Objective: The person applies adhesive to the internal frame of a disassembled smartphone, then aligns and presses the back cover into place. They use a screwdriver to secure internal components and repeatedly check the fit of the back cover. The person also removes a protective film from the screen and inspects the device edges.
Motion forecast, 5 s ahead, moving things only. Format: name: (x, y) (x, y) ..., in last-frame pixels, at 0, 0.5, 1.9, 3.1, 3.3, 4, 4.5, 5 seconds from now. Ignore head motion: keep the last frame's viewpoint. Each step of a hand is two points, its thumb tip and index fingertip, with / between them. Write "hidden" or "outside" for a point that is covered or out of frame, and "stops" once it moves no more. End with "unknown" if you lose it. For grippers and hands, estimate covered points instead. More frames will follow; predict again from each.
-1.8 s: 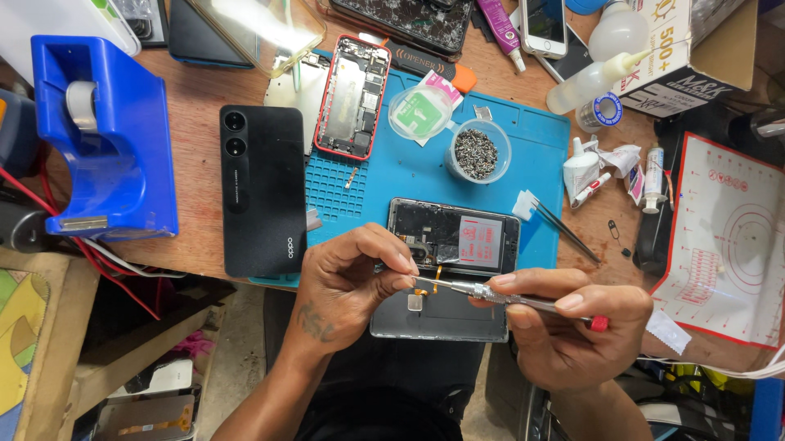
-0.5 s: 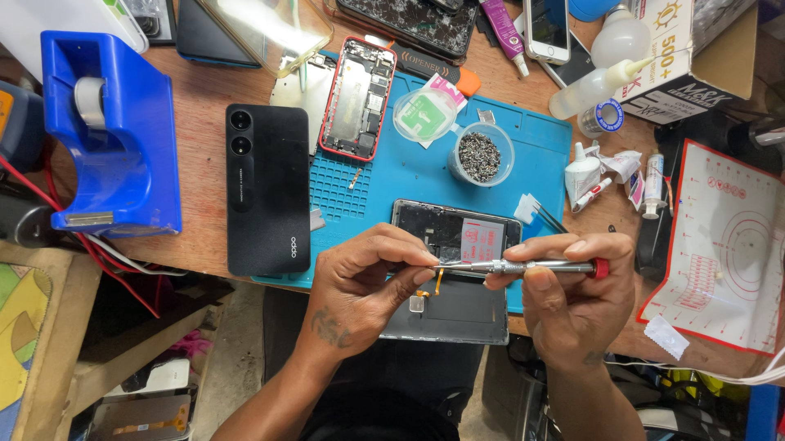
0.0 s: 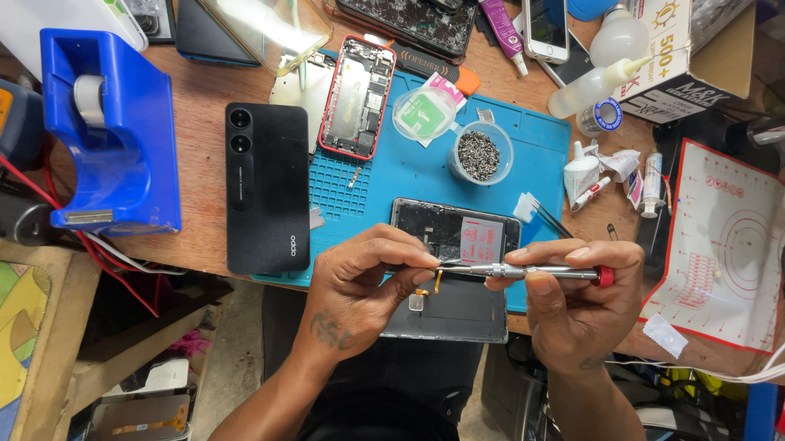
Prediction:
silver precision screwdriver with red cap: (525, 271) (523, 271) hidden hidden hidden (575, 215) (573, 225) (573, 225)
left hand: (431, 279)/(435, 266) (433, 284)/(435, 253) (360, 258)/(368, 216) (367, 318)/(383, 295) (367, 317)/(384, 294) (378, 320)/(388, 298) (378, 323)/(391, 293) (374, 320)/(387, 290)
right hand: (543, 279)/(575, 258) (541, 278)/(574, 258) (406, 249)/(416, 217) (412, 232)/(408, 207) (404, 240)/(409, 214) (582, 222)/(596, 224) (460, 246)/(455, 232) (407, 243)/(399, 232)

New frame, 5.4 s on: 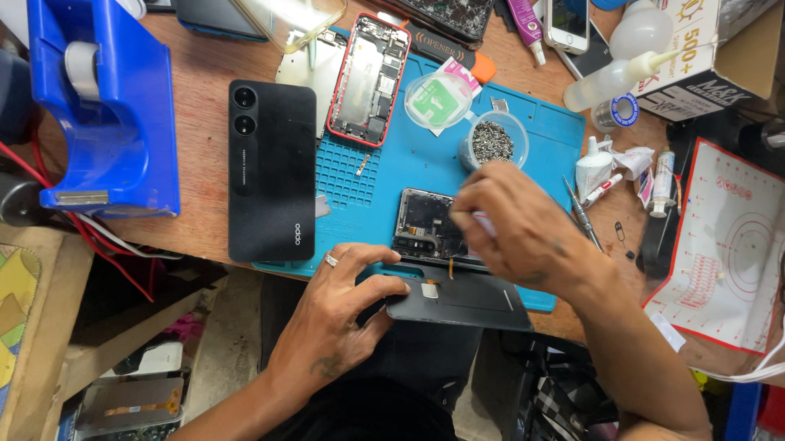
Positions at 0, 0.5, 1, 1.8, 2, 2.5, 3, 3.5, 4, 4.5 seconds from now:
Vivo smartphone: (442, 228) (442, 228) (442, 228) (466, 234) (464, 233) (463, 232) (463, 232) (465, 233) (471, 242) (490, 257)
dark blue phone back cover: (457, 299) (471, 294) (471, 261) (471, 237) (468, 236) (467, 234) (468, 234) (469, 236) (476, 252) (499, 269)
left hand: (387, 318)/(400, 289) (398, 305)/(404, 286) (434, 258)/(421, 254) (402, 224)/(402, 191) (411, 240)/(417, 203) (412, 260)/(416, 201) (412, 260)/(414, 202) (420, 261)/(399, 183) (427, 234)/(410, 228) (470, 260)/(459, 247)
right hand: (459, 217)/(465, 209) (556, 266)/(579, 245) (483, 290)/(523, 250) (493, 274)/(509, 201) (492, 276)/(504, 201) (489, 278)/(501, 201) (491, 273)/(500, 208) (481, 267)/(490, 196) (500, 248)/(501, 223) (512, 273)/(521, 252)

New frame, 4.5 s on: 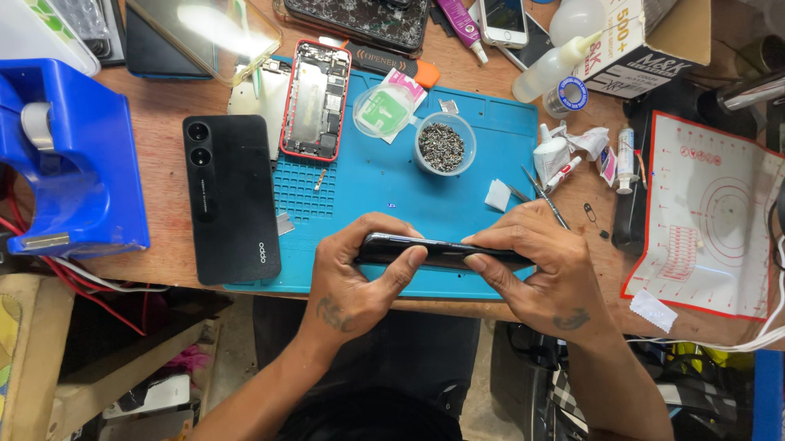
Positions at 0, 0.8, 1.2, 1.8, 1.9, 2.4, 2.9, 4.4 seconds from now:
Vivo smartphone: (446, 249) (422, 239) (418, 233) (438, 202) (432, 187) (442, 205) (438, 206) (479, 188)
dark blue phone back cover: (446, 256) (419, 244) (413, 236) (436, 200) (431, 186) (441, 204) (437, 206) (476, 186)
left hand: (424, 253)/(415, 242) (385, 222)/(381, 225) (379, 216)/(376, 217) (356, 186)/(389, 187) (423, 220)/(421, 206) (434, 224)/(438, 199) (422, 204)/(429, 212) (445, 252)/(443, 230)
right hand: (469, 262)/(474, 240) (507, 260)/(503, 223) (559, 213)/(567, 180) (502, 214)/(486, 194) (498, 214)/(482, 197) (478, 242)/(461, 215) (475, 245)/(454, 217) (492, 244)/(491, 210)

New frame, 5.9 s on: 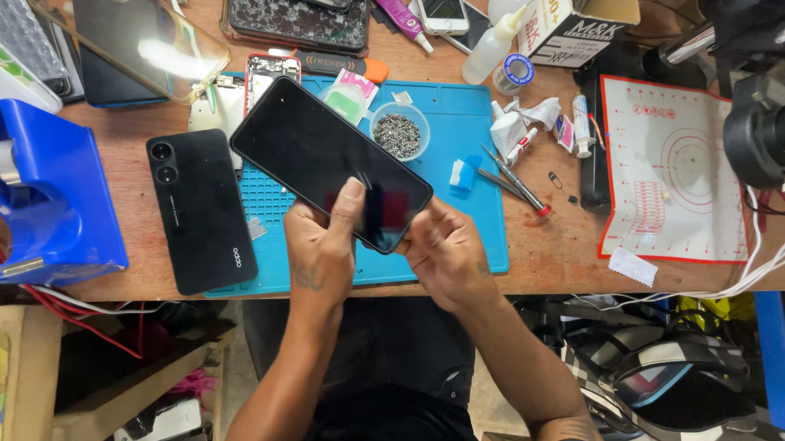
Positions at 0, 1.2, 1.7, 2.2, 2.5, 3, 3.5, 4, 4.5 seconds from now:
Vivo smartphone: (331, 164) (309, 199) (318, 194) (322, 185) (322, 185) (326, 187) (322, 185) (331, 184) (312, 182)
left hand: (354, 185)/(367, 205) (359, 224)/(353, 196) (367, 216)/(363, 192) (373, 205)/(364, 177) (372, 204)/(370, 181) (378, 212)/(372, 184) (374, 202)/(366, 175) (381, 200)/(375, 175) (360, 196)/(356, 169)
right hand: (422, 211)/(393, 192) (495, 192)/(492, 205) (415, 209)/(403, 216) (418, 208)/(415, 210) (430, 209)/(415, 211) (426, 220)/(419, 218) (414, 228)/(416, 209) (421, 217)/(420, 204) (410, 207)/(406, 199)

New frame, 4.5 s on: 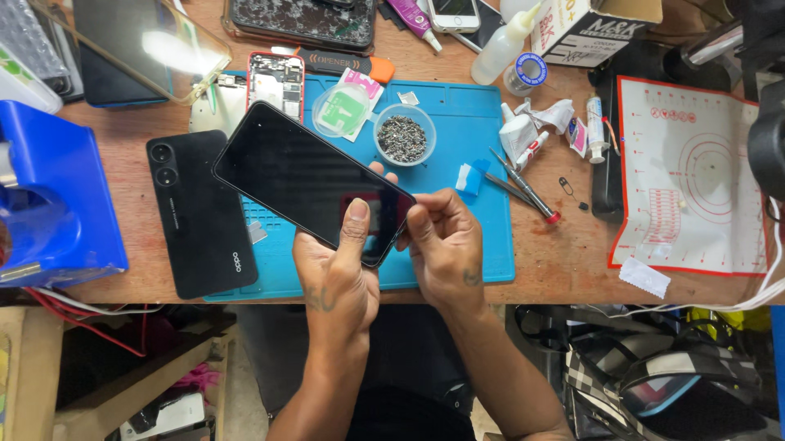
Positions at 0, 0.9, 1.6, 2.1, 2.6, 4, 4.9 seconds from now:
Vivo smartphone: (314, 184) (306, 173) (301, 164) (279, 165) (293, 176) (279, 171) (221, 205)
left hand: (363, 200)/(359, 172) (358, 191)/(354, 163) (360, 188)/(339, 149) (329, 178)/(326, 143) (339, 187)/(331, 149) (329, 191)/(314, 149) (273, 220)/(274, 174)
right hand: (415, 210)/(412, 201) (379, 256)/(392, 203) (378, 253)/(391, 246) (399, 241)/(396, 243) (364, 263)/(383, 247) (397, 229)/(392, 249) (371, 248)/(381, 274)

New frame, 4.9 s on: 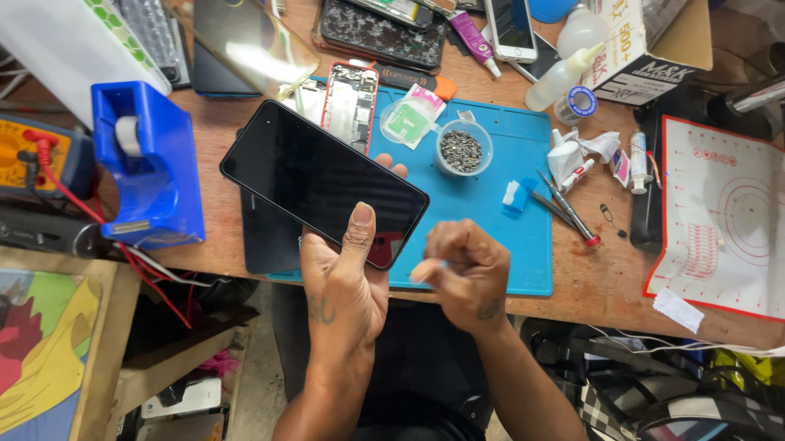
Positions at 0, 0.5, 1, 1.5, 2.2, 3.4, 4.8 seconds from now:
Vivo smartphone: (325, 185) outside outside outside outside (17, 269) (3, 312)
blue tape dispenser: (148, 165) (148, 165) (158, 152) (126, 158) (74, 172) stops
left hand: (369, 202)/(369, 165) (47, 320)/outside (9, 321)/outside (30, 310)/outside (60, 302)/(41, 246) (116, 332)/(107, 258) (81, 336)/(59, 275)
right hand: (434, 243)/(438, 270) (233, 275)/(230, 225) (208, 218)/(190, 184) (186, 186)/(192, 186) (212, 281)/(212, 276) (214, 301)/(216, 272) (224, 225)/(213, 207)

